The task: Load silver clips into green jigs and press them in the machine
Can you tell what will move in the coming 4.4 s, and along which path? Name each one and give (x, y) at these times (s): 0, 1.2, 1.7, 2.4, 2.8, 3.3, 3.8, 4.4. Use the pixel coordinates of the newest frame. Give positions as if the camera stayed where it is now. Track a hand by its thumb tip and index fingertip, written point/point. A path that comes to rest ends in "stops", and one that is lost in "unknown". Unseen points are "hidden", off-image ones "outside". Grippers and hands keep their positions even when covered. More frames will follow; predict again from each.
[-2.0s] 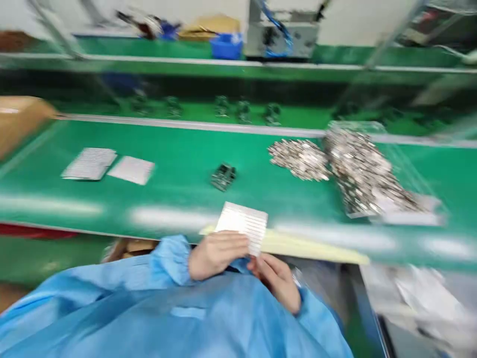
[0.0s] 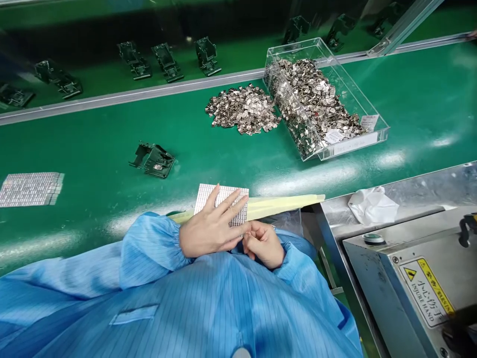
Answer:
silver gridded sheet: (222, 206) (235, 180) (229, 179) stops
green plastic jig: (153, 160) (153, 160) (160, 162) (260, 208) (263, 218) (268, 225) hidden hidden
left hand: (239, 237)/(249, 224) (209, 207)/(211, 198) (169, 176)/(157, 141) (264, 228)/(264, 190) (255, 230)/(265, 202) (269, 248)/(277, 206) unknown
right hand: (241, 238)/(243, 240) (268, 223)/(265, 218) (254, 214)/(254, 216) (267, 223)/(265, 222) (262, 219)/(262, 227) (269, 255)/(299, 215) unknown

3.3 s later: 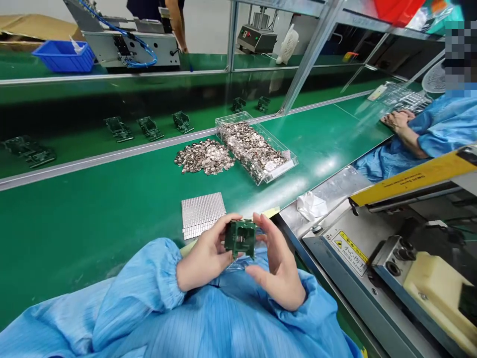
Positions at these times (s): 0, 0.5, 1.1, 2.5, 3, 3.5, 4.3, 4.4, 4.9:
green plastic jig: (241, 238) outside outside hidden hidden hidden hidden hidden hidden
green plastic jig: hidden outside (389, 256) (272, 103) (224, 112) (228, 109) stops
green plastic jig: (182, 122) hidden hidden hidden hidden (183, 112) (139, 196) (141, 192) (215, 202)
left hand: (246, 256)/(244, 222) outside (405, 273)/(415, 250) (272, 117)/(273, 95) (224, 118)/(213, 103) (197, 127)/(185, 110) (151, 203)/(135, 191) (157, 200)/(139, 191) (221, 217)/(209, 195)

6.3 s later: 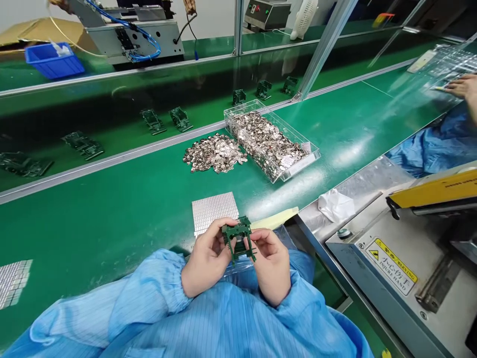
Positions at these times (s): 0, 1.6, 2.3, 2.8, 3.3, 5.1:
silver gridded sheet: (215, 215) (234, 234) (233, 234) (242, 239) (230, 226) (230, 226)
green plastic jig: (238, 239) (248, 199) (248, 198) (250, 205) (254, 214) hidden
left hand: (237, 240)/(237, 227) (247, 203)/(246, 189) (245, 205)/(246, 188) (252, 208)/(246, 193) (251, 219)/(249, 202) outside
right hand: (242, 241)/(250, 240) (248, 264)/(240, 264) (242, 260)/(242, 262) (265, 258)/(262, 260) (267, 224)/(262, 218) unknown

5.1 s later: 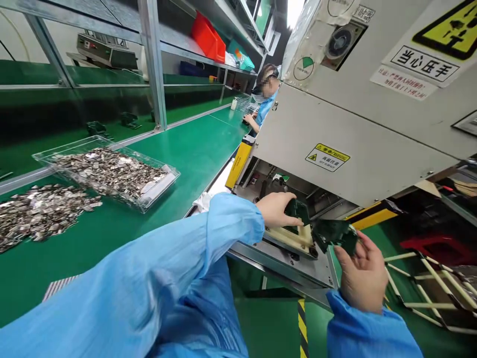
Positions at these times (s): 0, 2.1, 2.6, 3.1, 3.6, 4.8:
green plastic jig: (297, 212) (43, 135) stops
green plastic jig: hidden hidden outside outside (50, 269) (90, 284)
left hand: (302, 226)/(297, 197) (31, 155)/(2, 144) outside outside (66, 275)/(32, 256) (78, 285)/(79, 266)
right hand: (335, 242)/(356, 229) (125, 216)/(115, 206) (95, 204)/(97, 205) (84, 220)/(87, 220) (74, 262)/(75, 265) (105, 273)/(116, 271)

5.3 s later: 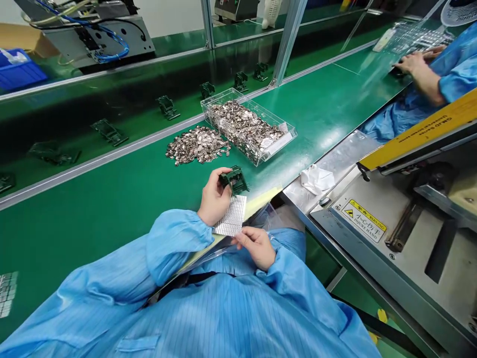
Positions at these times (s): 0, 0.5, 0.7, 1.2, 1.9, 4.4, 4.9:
silver gridded sheet: (230, 216) (234, 215) (234, 214) (221, 206) stops
green plastic jig: hidden hidden hidden hidden hidden (207, 55) (205, 90)
green plastic jig: (233, 181) (237, 178) (236, 180) (241, 188) (248, 195) hidden hidden
green plastic jig: (168, 107) (168, 107) (168, 107) (168, 107) (168, 107) hidden (182, 91)
left hand: (233, 185)/(232, 171) (236, 183)/(233, 169) (237, 181)/(233, 171) (236, 192)/(236, 176) (240, 198)/(242, 181) (218, 65)/(204, 47) (198, 98)/(185, 89)
right hand: (235, 231)/(231, 241) (241, 238)/(249, 246) (255, 225)/(254, 228) (245, 190)/(241, 190) (246, 196)/(247, 200) unknown

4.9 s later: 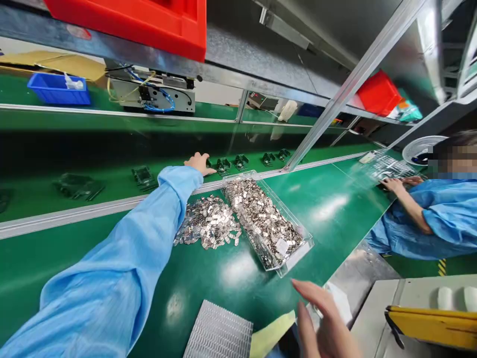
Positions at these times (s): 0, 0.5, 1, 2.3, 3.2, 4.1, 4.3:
silver gridded sheet: (219, 334) (219, 334) (219, 334) (219, 334) (219, 334) outside outside
green plastic jig: (206, 164) (146, 246) (137, 278) (223, 349) outside (241, 313) (242, 313)
left hand: (218, 171)/(208, 159) (159, 259)/(150, 225) (153, 294)/(126, 244) outside/(227, 333) outside (235, 323)/(243, 298) (235, 323)/(243, 299)

